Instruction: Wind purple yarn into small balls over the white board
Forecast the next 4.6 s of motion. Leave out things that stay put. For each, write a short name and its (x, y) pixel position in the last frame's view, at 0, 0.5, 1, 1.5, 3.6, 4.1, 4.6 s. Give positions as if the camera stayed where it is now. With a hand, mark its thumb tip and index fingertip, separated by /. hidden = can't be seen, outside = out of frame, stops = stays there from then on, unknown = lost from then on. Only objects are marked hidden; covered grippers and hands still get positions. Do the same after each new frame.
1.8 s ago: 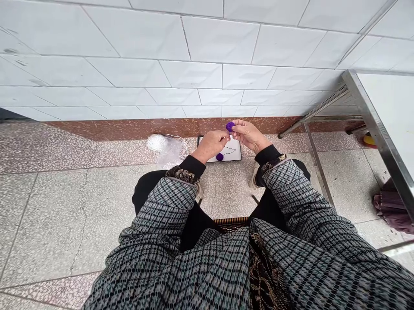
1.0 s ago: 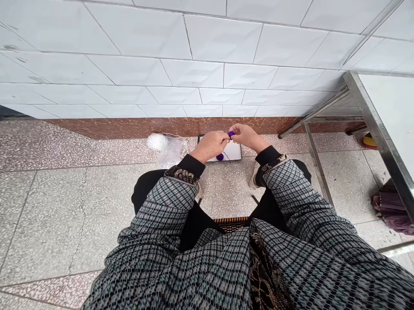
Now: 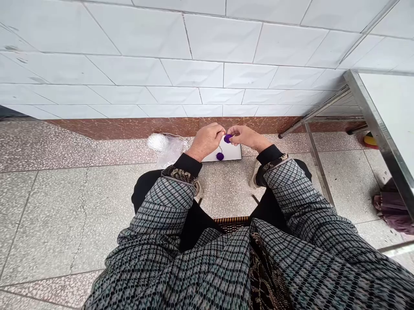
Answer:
small purple yarn ball: (228, 138) (231, 130) (229, 128) (227, 141) (210, 128) (208, 125) (216, 118)
left hand: (221, 132)/(223, 137) (229, 140)/(231, 144) (223, 136)/(225, 140) (222, 134)/(224, 139) unknown
right hand: (228, 143)/(227, 138) (229, 136)/(232, 130) (227, 131)/(230, 126) (228, 144)/(228, 138) (210, 129)/(208, 125) (205, 127)/(204, 124) (216, 121)/(213, 116)

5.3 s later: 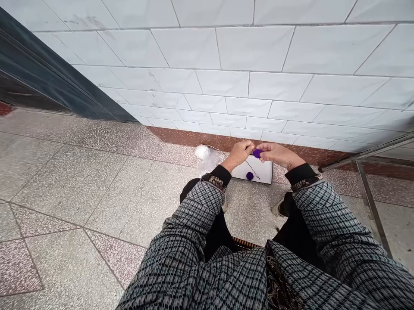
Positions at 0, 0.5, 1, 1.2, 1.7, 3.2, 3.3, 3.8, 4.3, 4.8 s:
small purple yarn ball: (257, 153) (255, 159) (260, 148) (255, 158) (260, 148) (265, 139) (262, 144) (261, 148) (258, 154) (263, 143)
left hand: (254, 147)/(252, 153) (254, 149)/(252, 154) (260, 157)/(257, 162) (251, 148)/(249, 154) (260, 161)/(256, 165) (258, 156)/(259, 161) (261, 160)/(260, 164) (252, 150)/(254, 155) (254, 152)/(256, 157) (254, 153)/(257, 157)
right hand: (258, 157)/(257, 151) (257, 161)/(255, 155) (258, 155)/(260, 150) (257, 162)/(255, 155) (258, 152)/(259, 146) (262, 143)/(266, 139) (260, 148)/(264, 143) (260, 151)/(261, 146) (257, 158)/(258, 153) (262, 146)/(263, 141)

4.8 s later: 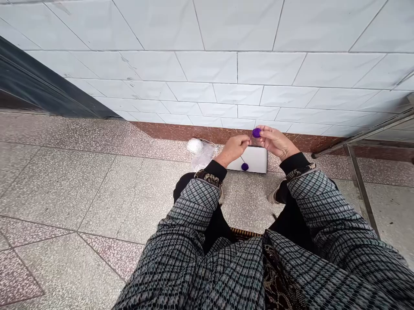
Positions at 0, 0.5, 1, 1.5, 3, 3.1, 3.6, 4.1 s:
small purple yarn ball: (256, 133) (254, 144) (261, 138) (262, 138) (259, 148) (262, 137) (260, 139) (256, 152)
left hand: (247, 143)/(251, 147) (248, 145)/(252, 149) (256, 147)/(256, 152) (249, 144)/(254, 145) (253, 139)/(254, 143) stops
right hand: (255, 135)/(256, 130) (252, 149)/(251, 144) (258, 142)/(260, 138) (260, 140)/(263, 137) (260, 150)/(260, 144) (262, 141)/(263, 136) (261, 143)/(262, 137) (259, 153)/(258, 146)

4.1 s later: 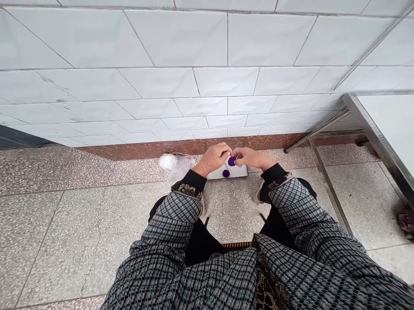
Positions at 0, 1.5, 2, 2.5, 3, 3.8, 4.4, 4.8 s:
small purple yarn ball: (232, 161) (234, 148) (233, 152) (231, 159) (236, 145) (238, 142) (238, 142) (233, 153)
left hand: (229, 151)/(230, 156) (227, 152)/(229, 156) (226, 149)/(227, 154) (227, 150)/(228, 155) (234, 163)/(235, 167) (236, 161)/(237, 166) (236, 164)/(236, 169) (227, 150)/(228, 155)
right hand: (235, 161)/(233, 155) (234, 150)/(235, 144) (234, 155)/(234, 148) (233, 161)/(232, 154) (235, 148)/(234, 143) (236, 145)/(238, 141) (237, 145)/(239, 141) (234, 155)/(232, 150)

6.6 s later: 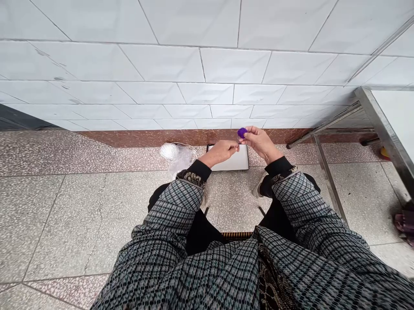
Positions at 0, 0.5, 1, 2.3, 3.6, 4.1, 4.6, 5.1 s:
small purple yarn ball: (242, 133) (236, 149) (242, 137) (244, 132) hidden (240, 136) (238, 152) (243, 138)
left hand: (235, 148)/(237, 153) (231, 142)/(233, 145) (238, 152)/(240, 156) (234, 147)/(236, 151) (237, 154)/(238, 158) (233, 146)/(235, 150) (234, 146)/(236, 150) (239, 155)/(239, 160)
right hand: (239, 136)/(244, 132) (237, 154)/(234, 148) (241, 142)/(244, 136) (243, 136)/(245, 131) unknown

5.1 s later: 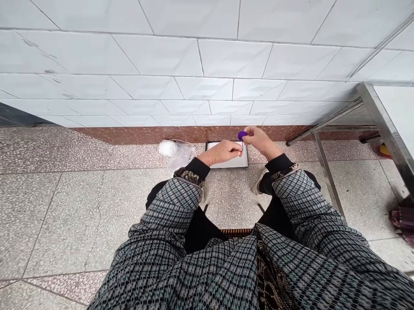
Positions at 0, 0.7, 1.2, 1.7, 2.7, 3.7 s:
small purple yarn ball: (242, 135) (242, 132) (237, 137) (242, 146) (242, 153) (239, 155)
left hand: (238, 153)/(238, 158) (241, 155)/(239, 160) (232, 139)/(233, 144) (239, 156)/(238, 161) (239, 154)/(238, 158) (233, 147)/(235, 150)
right hand: (241, 139)/(244, 134) (241, 135)/(244, 132) (237, 140)/(238, 135) (242, 150)/(243, 143) (241, 158)/(243, 152) (239, 161)/(238, 153)

